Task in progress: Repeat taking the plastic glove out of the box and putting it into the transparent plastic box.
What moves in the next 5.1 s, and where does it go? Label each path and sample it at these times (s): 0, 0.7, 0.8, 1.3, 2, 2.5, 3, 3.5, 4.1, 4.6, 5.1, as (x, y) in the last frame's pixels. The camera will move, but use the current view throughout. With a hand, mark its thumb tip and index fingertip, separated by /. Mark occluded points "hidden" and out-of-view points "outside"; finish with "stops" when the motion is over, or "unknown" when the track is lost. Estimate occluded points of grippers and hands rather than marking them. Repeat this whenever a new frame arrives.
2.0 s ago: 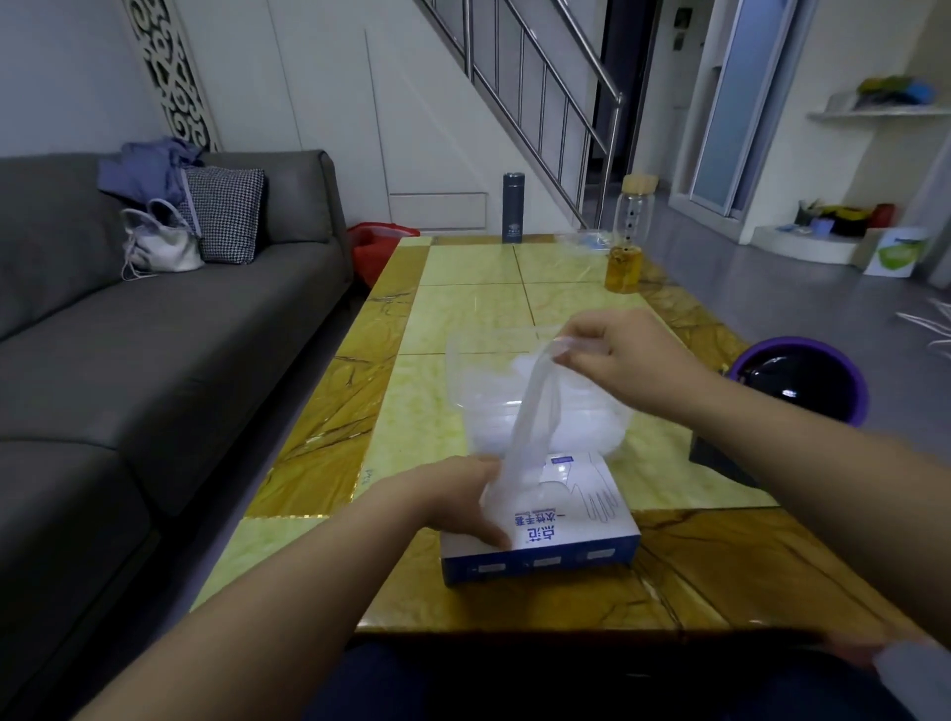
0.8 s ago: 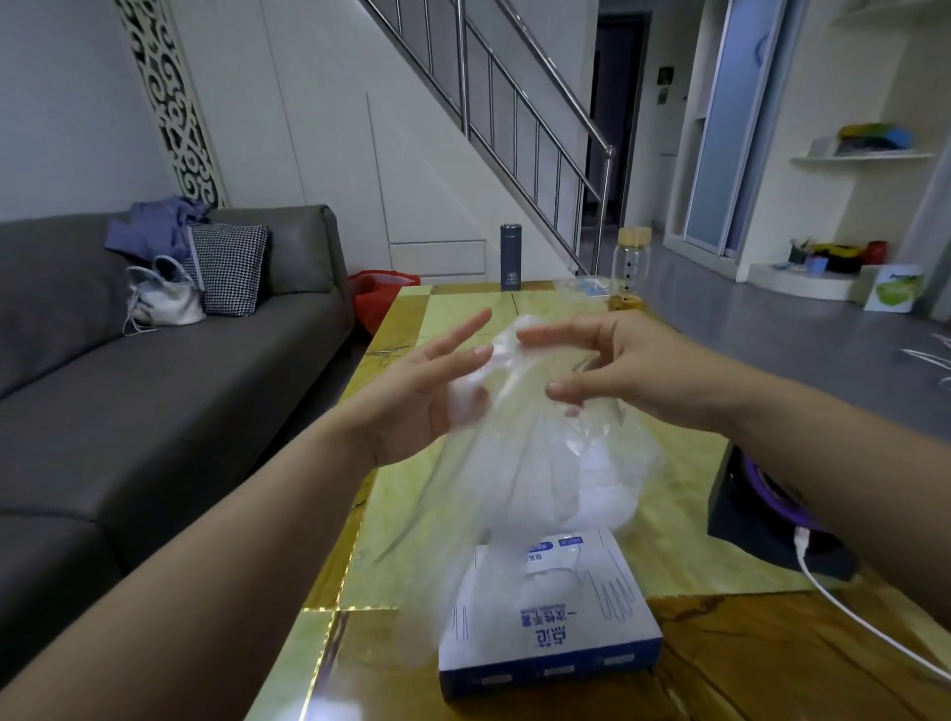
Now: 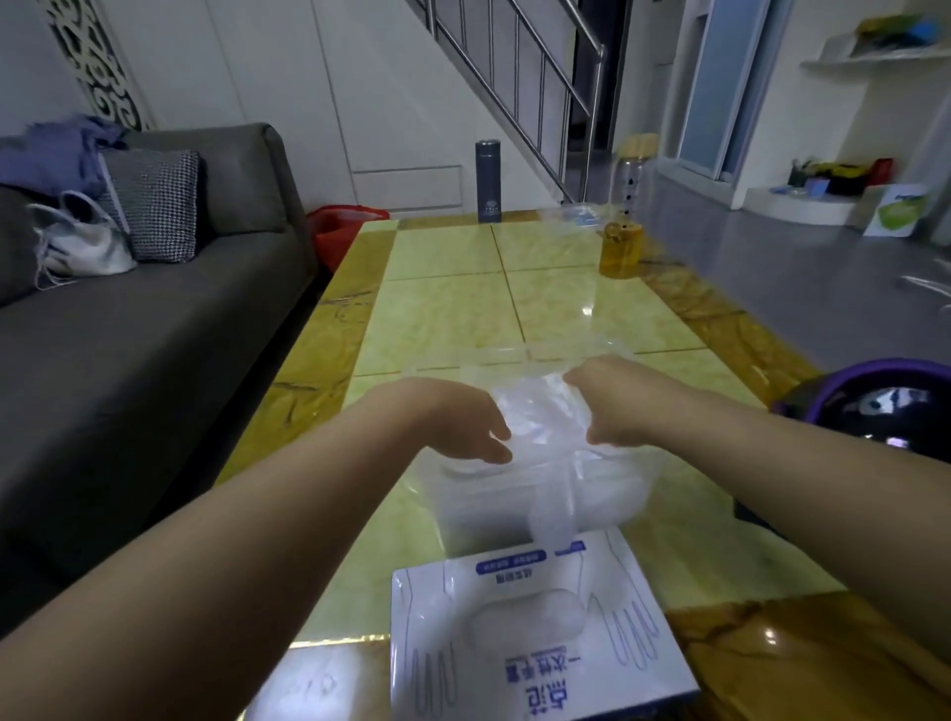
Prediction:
clear plastic glove: hidden hidden hidden hidden hidden (531, 624) (530, 662) (479, 540) (486, 432) (548, 419) (541, 432)
left hand: (513, 447)/(510, 426) (548, 434)/(522, 410) (533, 478)/(503, 446) (523, 435)/(504, 415) (511, 701)/(506, 550) (517, 710)/(506, 544) (486, 504)/(480, 424) (461, 412)/(492, 317) (428, 335)/(437, 265) (522, 454)/(525, 416) (509, 471)/(528, 450)
right hand: (597, 428)/(573, 396) (570, 457)/(541, 430) (575, 483)/(541, 427) (547, 425)/(528, 385) (524, 627)/(513, 622) (535, 546)/(523, 545) (585, 443)/(595, 452) (602, 355)/(577, 276) (553, 381)/(510, 302) (574, 426)/(549, 362) (569, 456)/(536, 400)

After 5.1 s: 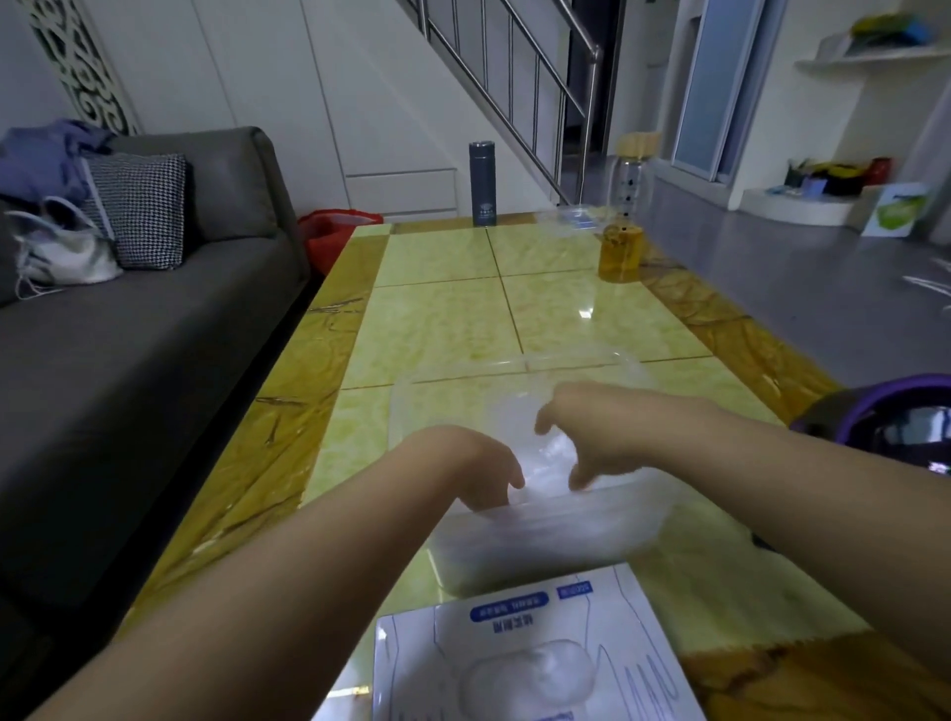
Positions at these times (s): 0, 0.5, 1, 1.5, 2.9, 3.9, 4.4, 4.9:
clear plastic glove: (541, 453) (523, 495) hidden hidden hidden hidden hidden hidden
clear plastic glove: hidden hidden hidden (517, 683) (486, 512) (500, 440) (528, 440) (534, 438)
left hand: (507, 496)/(527, 471) (504, 464)/(517, 433) outside/(514, 625) outside/(517, 601) (481, 393)/(509, 387) (363, 363)/(326, 294) (484, 445)/(473, 475) (433, 442)/(453, 431)
right hand: (572, 480)/(536, 417) (535, 504)/(514, 492) (534, 689)/(500, 675) (519, 657)/(515, 659) (514, 388)/(506, 393) (576, 443)/(561, 363) (587, 468)/(558, 382) (616, 483)/(569, 412)

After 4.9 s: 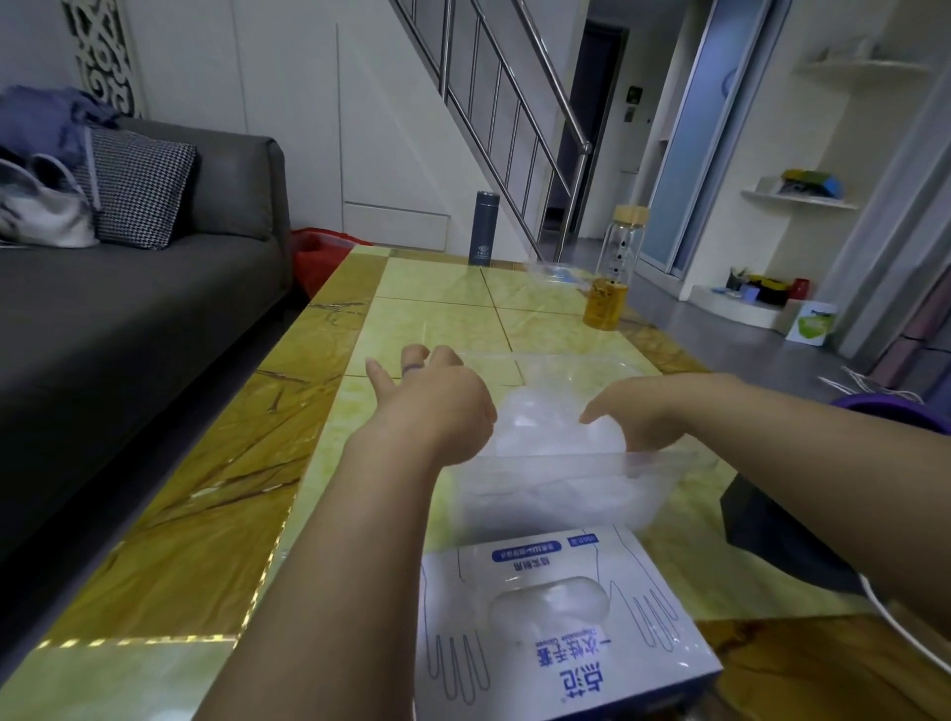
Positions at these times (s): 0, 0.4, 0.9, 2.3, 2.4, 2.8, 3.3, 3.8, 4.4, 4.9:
clear plastic glove: (547, 427) (525, 427) hidden hidden hidden hidden hidden hidden hidden hidden
clear plastic glove: hidden hidden hidden (612, 490) (594, 479) (540, 482) (530, 456) (530, 364) (508, 421) (504, 430)
left hand: (472, 404)/(484, 403) (457, 422)/(472, 409) (466, 388)/(486, 362) (555, 704)/(518, 537) (564, 701)/(517, 546) (540, 451)/(546, 470) (460, 411)/(510, 435) (394, 375)/(359, 319) (401, 374)/(402, 347) (436, 420)/(451, 381)
right hand: (622, 468)/(579, 408) (535, 493)/(517, 467) (531, 432)/(519, 434) (663, 383)/(663, 405) (676, 366)/(674, 385) (566, 500)/(541, 466) (641, 432)/(620, 364) (584, 316)/(642, 190) (584, 415)/(583, 340) (533, 490)/(506, 450)

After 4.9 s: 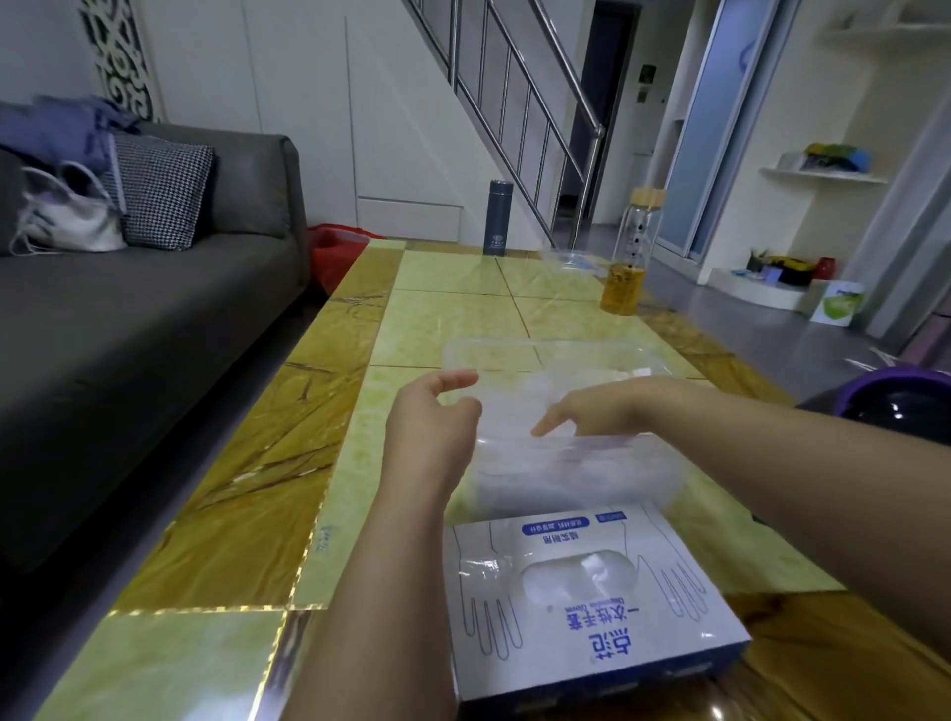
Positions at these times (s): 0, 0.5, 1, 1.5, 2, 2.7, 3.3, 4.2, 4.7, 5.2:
clear plastic glove: (528, 413) (547, 420) hidden hidden hidden hidden hidden hidden hidden hidden
clear plastic glove: hidden hidden hidden hidden (585, 594) (617, 571) (664, 547) (617, 487) (731, 450) (736, 452)
clear plastic glove: hidden hidden hidden hidden hidden hidden hidden (683, 575) (650, 557) (623, 558)
left hand: (464, 403)/(477, 366) (464, 392)/(469, 359) (562, 578)/(558, 526) (571, 618)/(557, 528) (571, 617)/(556, 526) (582, 634)/(545, 515) (586, 638)/(549, 515) (582, 443)/(587, 440) (562, 490)/(596, 497) (644, 599)/(596, 603)
right hand: (557, 470)/(530, 433) (556, 390)/(560, 390) (571, 577)/(547, 566) (576, 551)/(569, 556) (562, 555)/(559, 556) (600, 505)/(597, 516) (651, 413)/(656, 426) (613, 434)/(617, 443) (772, 360)/(764, 367) (763, 374)/(760, 379)

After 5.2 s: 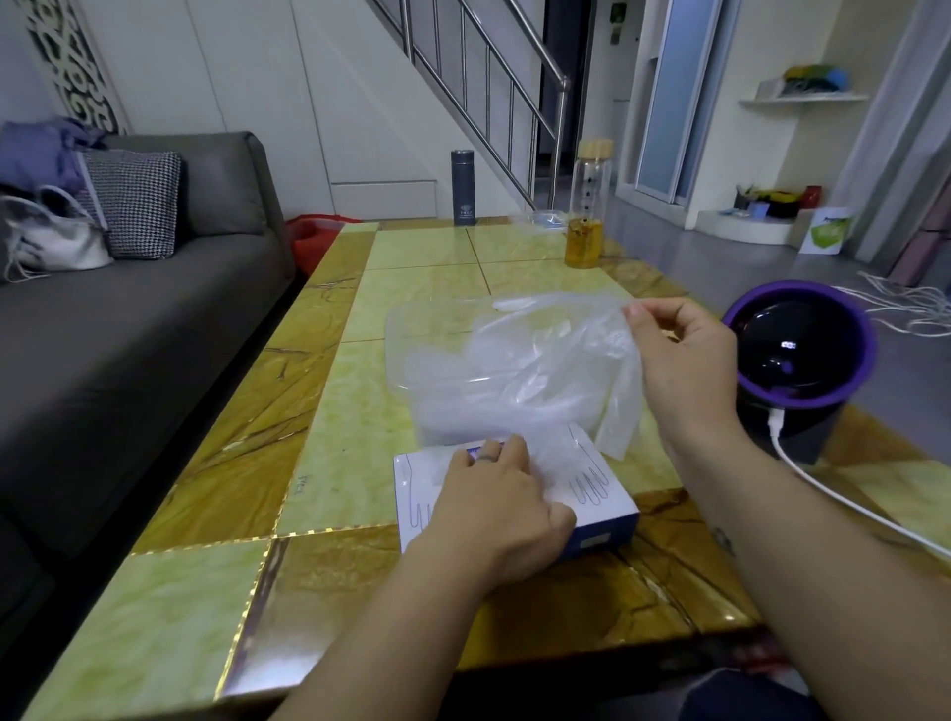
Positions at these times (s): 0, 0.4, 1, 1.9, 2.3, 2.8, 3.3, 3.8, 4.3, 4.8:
clear plastic glove: (565, 357) (533, 372) (468, 380) (392, 299) (469, 339) (473, 333) (479, 368) (452, 349) (501, 363) (493, 369)
left hand: (552, 495)/(521, 506) (557, 419)/(525, 405) (398, 325)/(417, 299) (336, 331)/(308, 320) (410, 329)/(409, 309) (439, 343)/(443, 372) (435, 351)/(442, 374) (436, 354)/(441, 364) (480, 365)/(480, 351) (458, 383)/(437, 380)
right hand: (630, 299)/(625, 303) (588, 286)/(585, 297) (509, 319)/(527, 267) (469, 314)/(446, 247) (551, 357)/(522, 314) (546, 317)/(529, 298) (500, 408)/(469, 392) (463, 381)/(491, 368) (478, 398)/(480, 395) (535, 421)/(490, 363)

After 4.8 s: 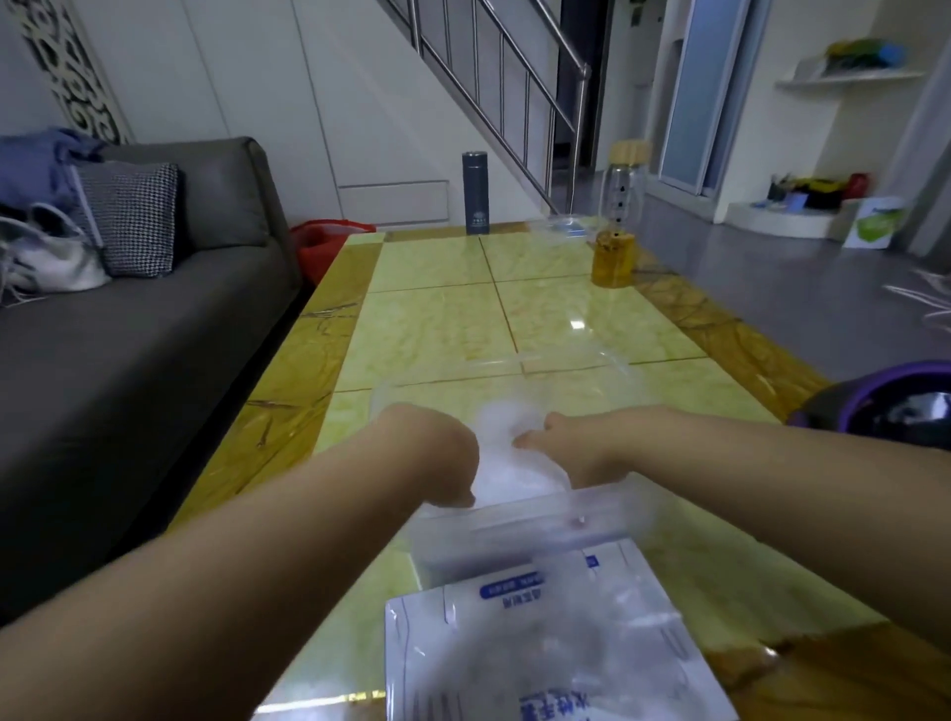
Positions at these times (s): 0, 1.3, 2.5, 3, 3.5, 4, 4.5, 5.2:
clear plastic glove: (580, 632) (580, 632) (538, 588) (564, 697) (482, 496) (507, 677) (542, 614) (493, 450)
left hand: (468, 483)/(442, 471) (485, 463)/(449, 460) outside/(626, 589) (589, 629)/(559, 552) (357, 504)/(388, 493) (442, 533)/(468, 574) (433, 571)/(479, 508) (426, 423)/(406, 338)
right hand: (567, 520)/(508, 433) (554, 432)/(521, 396) (582, 542)/(565, 522) (564, 555)/(521, 531) (611, 509)/(600, 481) (566, 639)/(530, 462) (591, 510)/(612, 525) (559, 359)/(586, 340)

